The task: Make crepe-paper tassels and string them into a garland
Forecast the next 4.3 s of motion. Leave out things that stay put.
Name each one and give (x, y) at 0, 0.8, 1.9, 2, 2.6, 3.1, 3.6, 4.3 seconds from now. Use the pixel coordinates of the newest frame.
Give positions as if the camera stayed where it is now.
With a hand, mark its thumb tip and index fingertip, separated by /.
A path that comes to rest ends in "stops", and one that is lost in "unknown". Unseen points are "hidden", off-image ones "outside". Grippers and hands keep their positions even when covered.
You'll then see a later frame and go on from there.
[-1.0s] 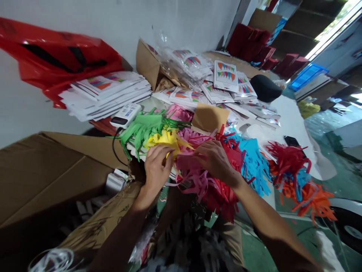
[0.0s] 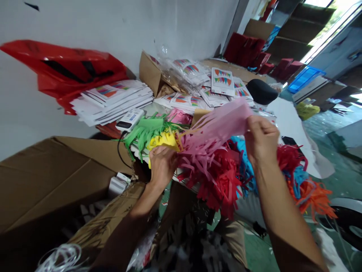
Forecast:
pink fringed crepe-paper tassel sheet: (229, 121) (261, 185) (274, 222) (264, 210) (264, 217) (258, 210) (253, 207) (262, 211)
left hand: (178, 157)/(176, 160) (269, 199)/(261, 188) (244, 208)/(239, 197) (234, 190)/(228, 180) (246, 224)/(255, 217) (242, 217)/(247, 216) (240, 201)/(234, 202) (254, 214)/(266, 217)
right hand: (249, 119)/(247, 123) (282, 206)/(282, 198) (288, 211)/(290, 213) (273, 203)/(273, 203) (296, 219)/(296, 202) (273, 226)/(267, 228) (268, 214)/(268, 217) (278, 217)/(278, 215)

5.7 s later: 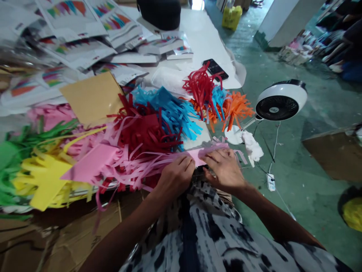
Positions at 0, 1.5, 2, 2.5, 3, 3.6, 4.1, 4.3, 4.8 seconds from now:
left hand: (191, 168)/(197, 162) (180, 156)/(176, 161) (179, 156)/(176, 161) (178, 168)/(187, 162) (192, 163)/(196, 161) (184, 155)/(181, 157) (191, 161)/(197, 157) (172, 160)/(179, 159) (191, 157)/(193, 157)
right hand: (205, 167)/(199, 157) (206, 151)/(210, 154) (206, 151)/(210, 152) (212, 160)/(203, 158) (213, 160)/(207, 156) (205, 151)/(207, 152) (204, 157)/(197, 156) (216, 156)/(207, 153) (214, 156)/(209, 152)

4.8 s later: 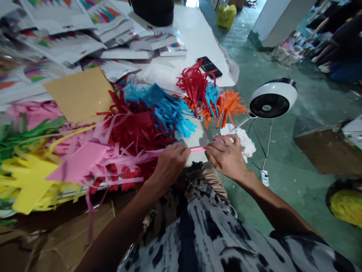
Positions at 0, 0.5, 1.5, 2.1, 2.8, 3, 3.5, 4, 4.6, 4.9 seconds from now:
pink fringed crepe-paper tassel sheet: (196, 150) (190, 150) (192, 148) (192, 173) (175, 206) (172, 207) (152, 199) (142, 205) (131, 188) (137, 185)
left hand: (186, 155)/(188, 155) (183, 153)/(182, 153) (183, 159)/(189, 153) (189, 180)/(193, 175) (186, 196)/(184, 194) (179, 187)/(175, 187) (150, 174)/(147, 177) (154, 180)/(152, 183) (136, 161)/(136, 158) (138, 157)/(143, 158)
right hand: (208, 153)/(203, 149) (198, 150)/(198, 152) (203, 150)/(196, 148) (198, 174)/(193, 173) (191, 181)/(181, 185) (176, 174)/(176, 178) (165, 183)/(164, 181) (144, 174)/(153, 179) (165, 81)/(166, 79) (168, 84)/(168, 84)

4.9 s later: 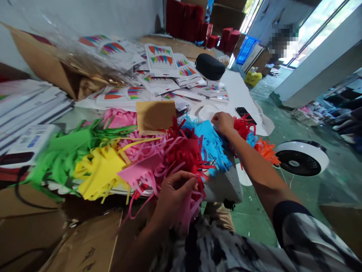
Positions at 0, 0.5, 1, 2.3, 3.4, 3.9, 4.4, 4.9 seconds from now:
pink fringed crepe-paper tassel sheet: (191, 206) (192, 211) (199, 216) (204, 216) (220, 197) (230, 130) (225, 133) (225, 133)
left hand: (198, 179)/(196, 180) (201, 190)/(199, 190) (220, 210)/(221, 212) (225, 216)/(221, 203) (219, 209)/(217, 217) (194, 204)/(199, 202) (156, 206)/(157, 210) (127, 213)/(130, 218)
right hand: (215, 121)/(214, 120) (211, 141)/(211, 139) (223, 209)/(226, 207) (232, 209)/(231, 211) (230, 203)/(227, 209) (229, 156)/(225, 146) (151, 171)/(151, 161) (136, 168)/(146, 168)

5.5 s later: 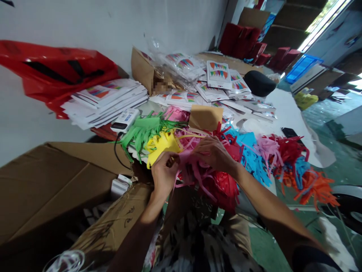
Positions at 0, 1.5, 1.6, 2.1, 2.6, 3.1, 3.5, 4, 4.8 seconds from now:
pink fringed crepe-paper tassel sheet: (188, 157) (325, 215) (330, 227) (315, 252) (262, 206) (265, 208) (259, 204) (275, 206) (257, 202)
left hand: (176, 160)/(178, 157) (327, 226)/(308, 221) (339, 250)/(319, 234) (303, 257)/(292, 250) (246, 177)/(237, 162) (249, 218)/(257, 209) (246, 209)/(250, 209) (269, 229)/(281, 216) (247, 195)/(243, 197)
right hand: (192, 153)/(193, 157) outside/(338, 216) outside/(334, 209) (329, 237)/(328, 233) (270, 199)/(269, 193) (275, 207)/(277, 191) (274, 227)/(263, 215) (278, 227)/(266, 218) (273, 204)/(274, 213)

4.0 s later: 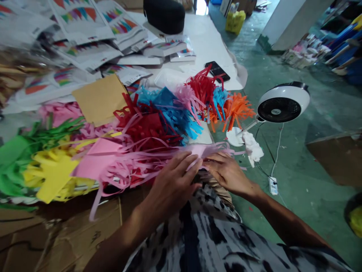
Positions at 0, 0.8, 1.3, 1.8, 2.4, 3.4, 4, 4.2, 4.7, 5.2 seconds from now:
pink fringed crepe-paper tassel sheet: (201, 153) (194, 155) (199, 154) (200, 154) (204, 152) (201, 152) (198, 153) (198, 153) (194, 154) (194, 152)
left hand: (193, 179)/(198, 163) (180, 157)/(178, 162) (193, 164)/(197, 151) (201, 175)/(201, 156) (202, 175)/(203, 158) (196, 166)/(201, 161) (194, 164)/(198, 162) (196, 164)/(198, 161) (181, 158)/(179, 161) (181, 152)/(176, 157)
right hand: (208, 168)/(200, 166) (204, 150)/(210, 155) (203, 149)/(211, 153) (206, 149)/(211, 152) (220, 146)/(219, 141) (212, 162)/(206, 158) (205, 163)/(200, 156) (205, 160)/(200, 159) (210, 151)/(212, 154) (208, 149)/(213, 152)

